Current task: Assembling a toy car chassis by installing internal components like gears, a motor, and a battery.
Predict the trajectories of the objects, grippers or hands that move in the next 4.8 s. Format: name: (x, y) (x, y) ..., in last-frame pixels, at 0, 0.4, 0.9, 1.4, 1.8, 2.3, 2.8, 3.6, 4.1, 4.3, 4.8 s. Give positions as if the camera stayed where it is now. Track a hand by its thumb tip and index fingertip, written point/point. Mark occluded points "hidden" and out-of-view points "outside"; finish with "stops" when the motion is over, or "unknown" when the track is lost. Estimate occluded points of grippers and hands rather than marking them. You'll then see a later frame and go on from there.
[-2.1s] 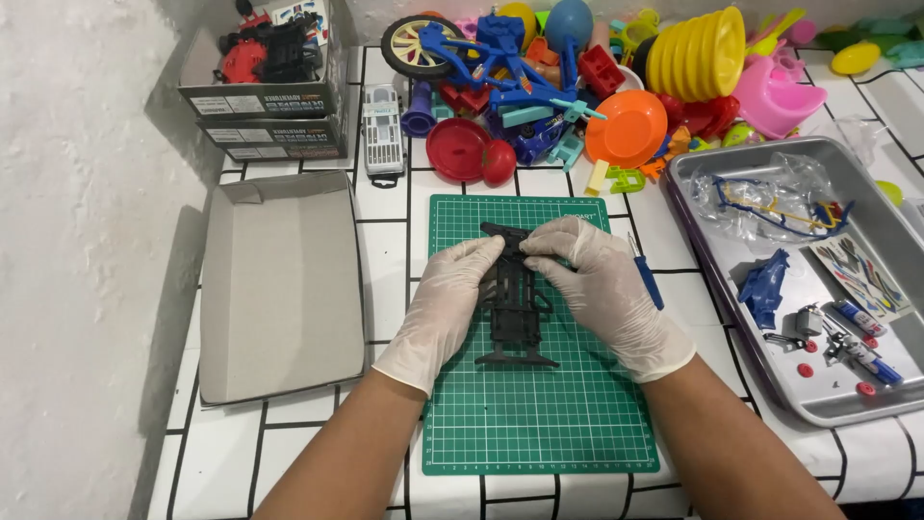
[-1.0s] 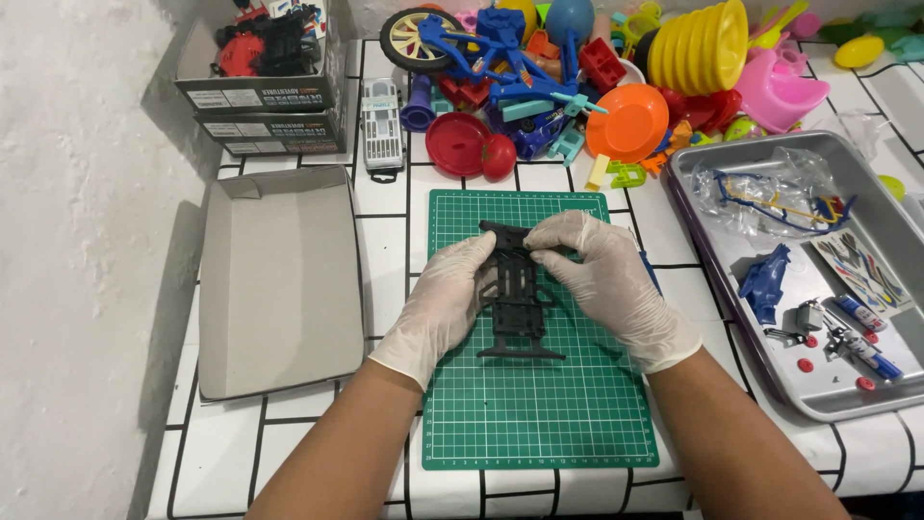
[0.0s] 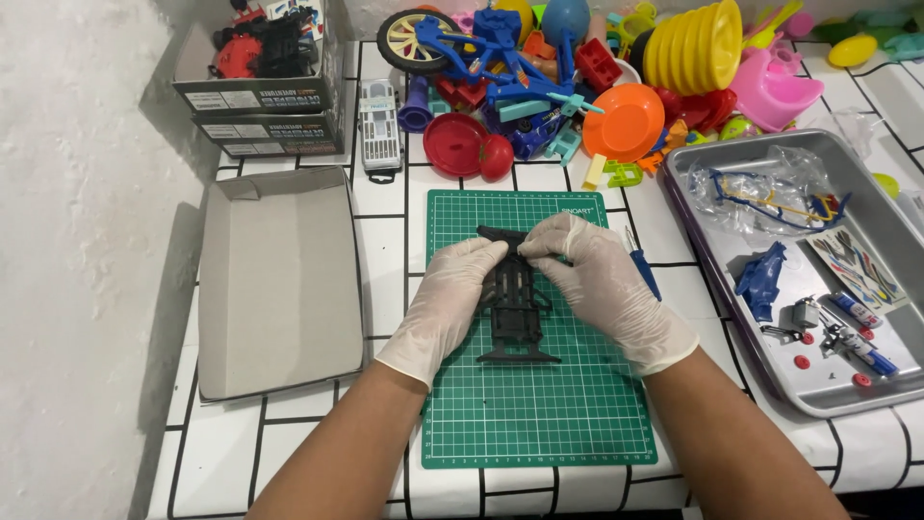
black toy car chassis: (514, 296) (516, 287) (521, 289) (520, 286) (516, 277) (524, 269) (533, 260) (525, 277) stops
left hand: (515, 246)/(511, 245) (509, 238)/(495, 231) (511, 240)/(503, 231) (523, 241)/(523, 226) (520, 232)/(517, 221) (512, 245)/(504, 228) (522, 244)/(515, 216) (506, 234)/(508, 238) (516, 239)/(517, 248) (517, 240)/(518, 250) (509, 236)/(510, 245)
right hand: (528, 260)/(521, 254) (527, 247)/(542, 224) (529, 248)/(534, 242) (531, 246)/(540, 242) (527, 243)/(533, 233) (532, 248)/(538, 236) (546, 238)/(551, 227) (552, 227)/(581, 189) (532, 263)/(525, 234) (531, 262)/(523, 238) (537, 255)/(523, 232)

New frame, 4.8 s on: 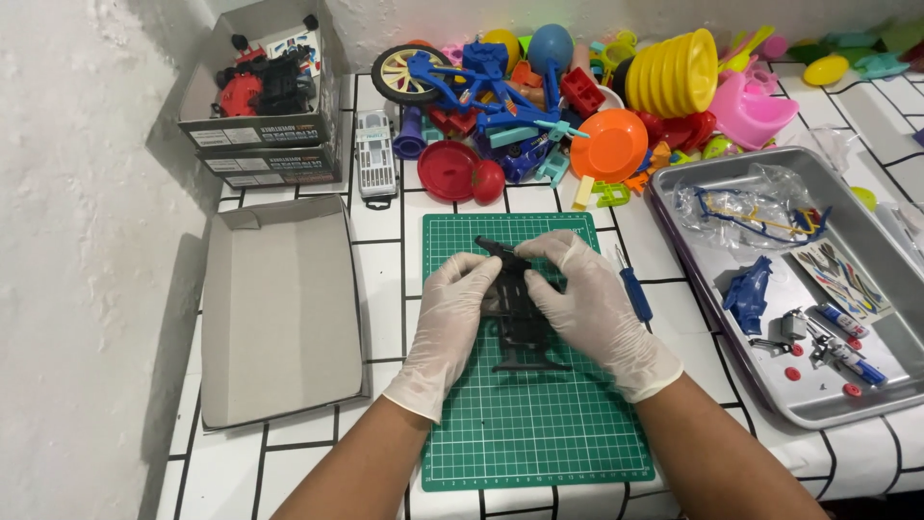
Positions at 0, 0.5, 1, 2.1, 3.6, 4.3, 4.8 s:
black toy car chassis: (517, 305) (517, 299) (523, 301) (488, 272) (480, 276) stops
left hand: (502, 258)/(503, 268) (501, 253)/(504, 259) (502, 260)/(504, 270) (462, 230)/(459, 230) (450, 239)/(488, 237) stops
right hand: (530, 276)/(516, 254) (530, 254)/(524, 258) (520, 255)/(526, 273) (593, 335)/(581, 317) (855, 361)/(857, 361) (869, 387)/(877, 394) (828, 358)/(820, 361)

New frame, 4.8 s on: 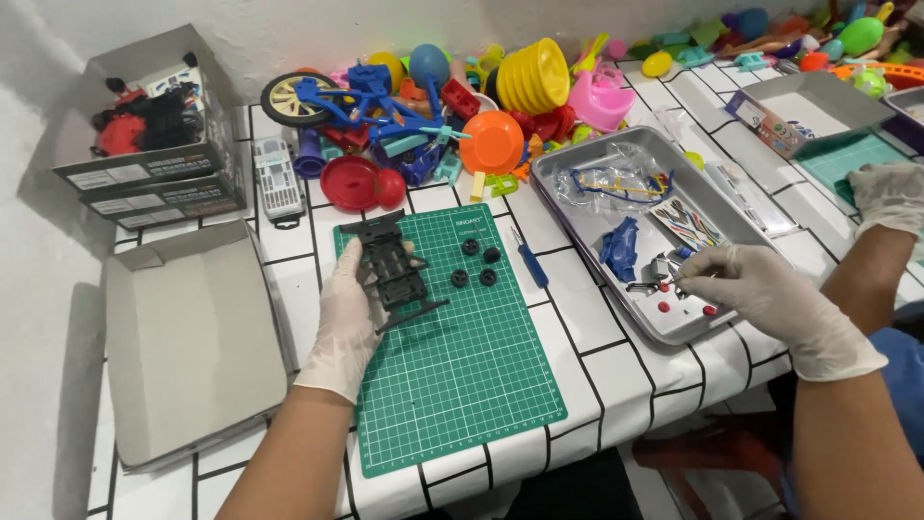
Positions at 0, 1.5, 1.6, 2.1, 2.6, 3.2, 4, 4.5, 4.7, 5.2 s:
black toy car chassis: (391, 269) (418, 275) (416, 276) (415, 276) (416, 276) (417, 275) (411, 273) (405, 270) stops
small metal contact strip: (676, 283) hidden hidden (426, 293) (424, 293) (426, 292) (426, 297) (416, 300) stops
left hand: (355, 238)/(393, 234) (380, 240)/(387, 237) (390, 230)/(400, 226) (393, 229)/(395, 229) (395, 227)/(394, 228) (392, 226)/(392, 228) (377, 236)/(401, 232) (380, 234)/(401, 230) (373, 234)/(402, 232) (364, 235)/(405, 231)
right hand: (683, 286)/(679, 290) (436, 289)/(430, 285) (434, 290)/(430, 286) (437, 297)/(429, 294) (434, 297)/(426, 296) (437, 298)/(428, 295) (433, 291)/(418, 278) (422, 333)/(409, 272) (430, 315)/(418, 256) (667, 245)/(644, 233)

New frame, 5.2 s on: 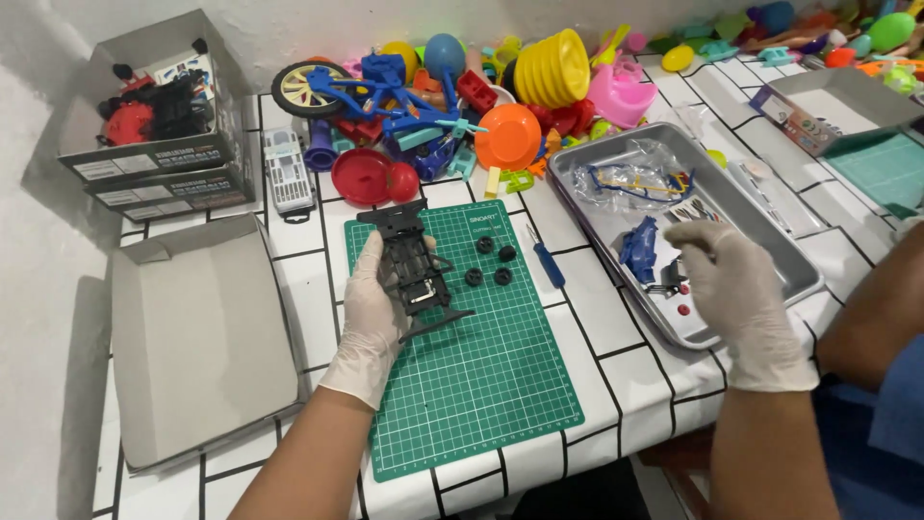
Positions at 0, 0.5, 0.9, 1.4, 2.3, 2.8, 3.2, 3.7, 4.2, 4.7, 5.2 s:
left hand: (375, 233)/(417, 229) (370, 234)/(411, 229) (370, 233)/(411, 229) (372, 233)/(413, 230) (390, 228)/(395, 221) (396, 235)/(412, 232) (396, 231)/(413, 228) (388, 233)/(406, 236) (392, 232)/(407, 228) (396, 234)/(413, 227) (389, 230)/(408, 227)
right hand: (690, 248)/(665, 235) (739, 287)/(721, 278) (723, 296)/(718, 299) (593, 281)/(595, 276) (431, 290)/(442, 291) (433, 293)/(436, 294) (435, 290)/(445, 291) (433, 291)/(432, 292) (433, 293)/(428, 283) (434, 295)/(427, 283) (427, 291)/(421, 278)

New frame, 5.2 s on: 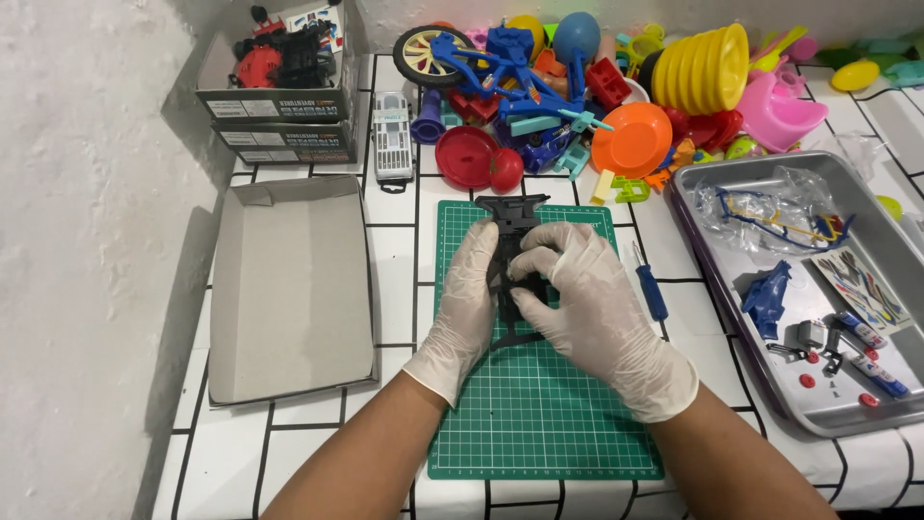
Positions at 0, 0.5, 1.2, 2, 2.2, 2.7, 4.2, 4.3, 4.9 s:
black toy car chassis: (515, 272) (512, 272) (522, 281) (516, 277) (518, 276) (511, 272) (505, 251) stops
left hand: (494, 221)/(513, 221) (490, 224)/(508, 226) (515, 234)/(528, 231) (501, 230)/(518, 228) (505, 230)/(521, 228) (489, 226)/(506, 226) (483, 209)/(515, 210) stops
right hand: (520, 294)/(518, 280) (526, 290)/(521, 282) (528, 301)/(532, 303) (525, 306)/(520, 291) (519, 305)/(517, 293) (529, 288)/(511, 279) (647, 201)/(624, 188) (647, 201)/(625, 189) (617, 210)/(606, 198)

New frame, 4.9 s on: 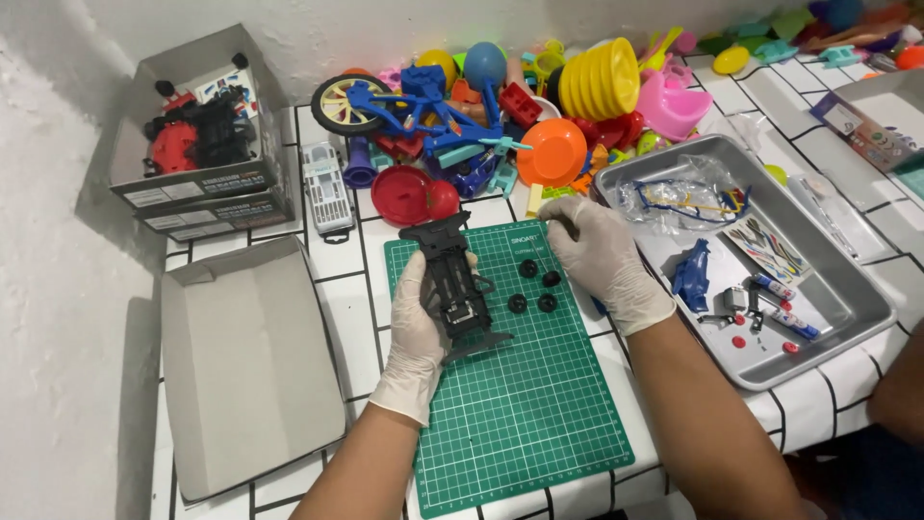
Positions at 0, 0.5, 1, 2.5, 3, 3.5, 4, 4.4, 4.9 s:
black toy car chassis: (455, 285) (454, 281) (452, 281) (451, 281) (440, 290) (451, 304) (456, 316) (460, 318) (454, 311)
small silver motor with blue end cap: (735, 299) (735, 299) hidden (654, 305) (515, 317) (514, 316) (516, 319) (510, 324) hidden
left hand: (428, 252)/(456, 246) (419, 250)/(459, 244) (418, 252)/(459, 245) (413, 247)/(453, 242) (433, 244)/(431, 237) (437, 270)/(438, 276) (437, 279)/(430, 283) (460, 281)/(452, 279) (514, 317)/(515, 315)
right hand: (550, 223)/(538, 214) (760, 250)/(745, 247) (721, 298)/(740, 303) (648, 327)/(641, 301) (521, 334)/(509, 305) (511, 334)/(503, 301) (517, 331)/(502, 305) stops

